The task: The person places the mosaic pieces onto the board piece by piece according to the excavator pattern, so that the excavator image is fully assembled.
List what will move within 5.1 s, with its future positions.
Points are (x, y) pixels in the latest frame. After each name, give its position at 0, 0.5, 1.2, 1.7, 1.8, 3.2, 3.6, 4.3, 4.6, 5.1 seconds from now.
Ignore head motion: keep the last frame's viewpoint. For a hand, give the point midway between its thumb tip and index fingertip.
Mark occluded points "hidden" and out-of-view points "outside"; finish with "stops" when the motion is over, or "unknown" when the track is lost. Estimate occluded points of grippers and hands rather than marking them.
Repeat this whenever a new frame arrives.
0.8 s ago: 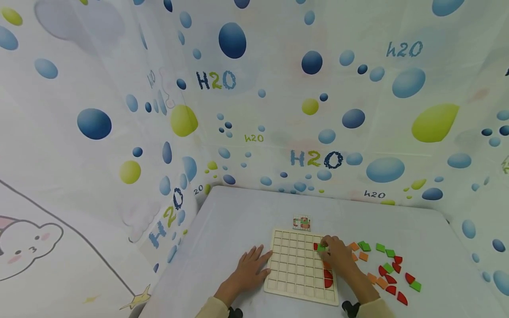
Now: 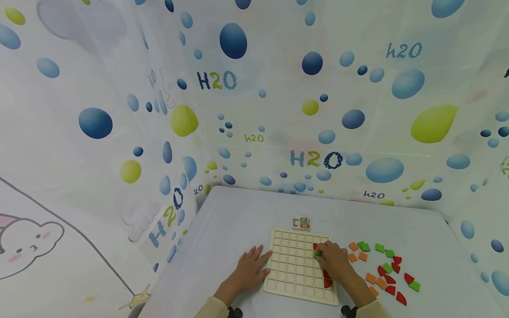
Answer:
green square tile: (365, 247) (365, 247) (365, 247) hidden hidden (364, 246) (362, 245) (337, 250) (325, 257) (319, 262)
right hand: (310, 257) (311, 256) (312, 256) (334, 244) (346, 242) (353, 246) (353, 244) (330, 250) (317, 256) (310, 264)

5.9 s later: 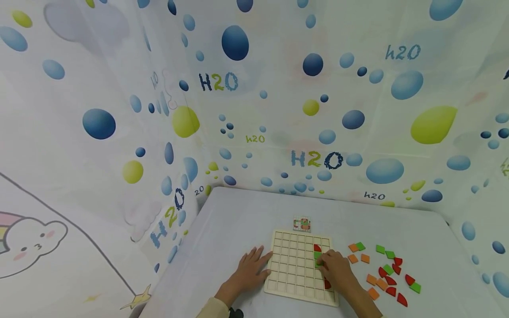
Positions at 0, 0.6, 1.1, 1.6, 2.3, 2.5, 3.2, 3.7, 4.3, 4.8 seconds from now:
orange square tile: (353, 259) (353, 259) (353, 259) (353, 259) (352, 258) (352, 260) (353, 272) (333, 266) (318, 271) (318, 273)
right hand: (311, 268) (310, 268) (314, 262) (347, 258) (346, 260) (347, 261) (347, 273) (327, 267) (310, 271) (312, 275)

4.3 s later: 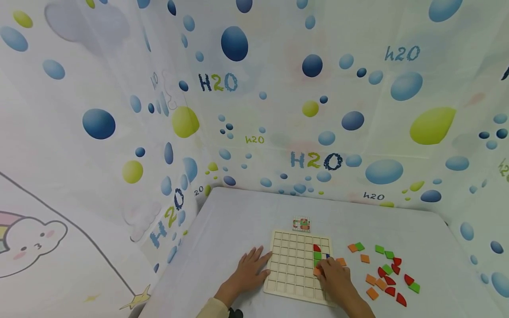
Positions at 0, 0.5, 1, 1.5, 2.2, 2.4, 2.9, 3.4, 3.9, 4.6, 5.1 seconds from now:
orange square tile: (341, 261) (341, 261) (341, 261) (341, 261) (341, 260) (344, 260) (343, 259) (341, 267) (336, 272) (317, 280) (317, 277)
right hand: (310, 272) (311, 275) (311, 275) (328, 262) (336, 261) (340, 260) (336, 259) (335, 269) (329, 272) (310, 282) (308, 277)

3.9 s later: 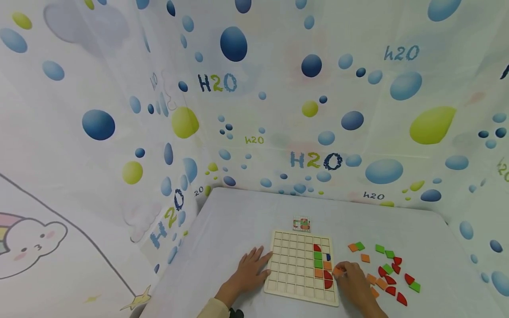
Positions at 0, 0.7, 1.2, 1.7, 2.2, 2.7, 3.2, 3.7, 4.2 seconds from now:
orange square tile: (336, 272) (318, 280) (318, 277) (316, 280) stops
right hand: (329, 272) (310, 282) (309, 277) (308, 280) (309, 284) (309, 285) (309, 284) (311, 286) (314, 284)

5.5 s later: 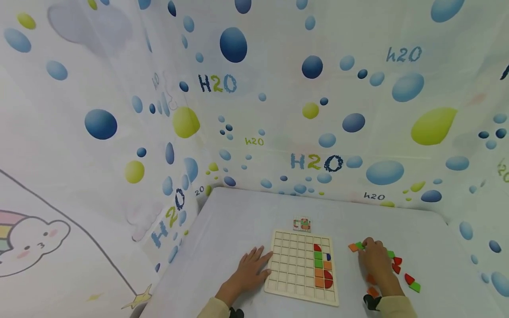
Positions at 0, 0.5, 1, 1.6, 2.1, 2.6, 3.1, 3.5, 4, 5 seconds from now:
green square tile: (360, 245) (361, 242) (356, 240) (327, 241) (310, 245) stops
right hand: (356, 249) (357, 244) (352, 240) (321, 241) (303, 245) (302, 248) (303, 249) (302, 249) (303, 248) (389, 260)

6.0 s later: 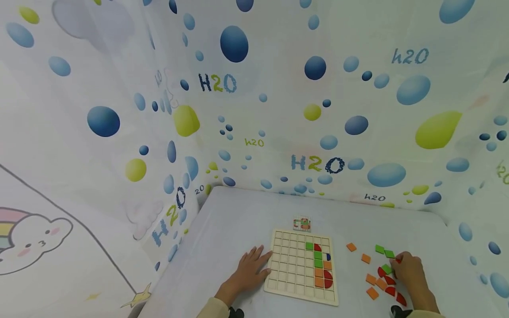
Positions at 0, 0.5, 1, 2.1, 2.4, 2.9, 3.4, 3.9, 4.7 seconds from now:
red quarter-circle tile: (398, 259) (399, 260) (397, 259) (359, 243) (333, 245) (312, 253) stops
right hand: (389, 261) (393, 263) (393, 261) (352, 244) (326, 246) (305, 254) (301, 256) (302, 257) (316, 251)

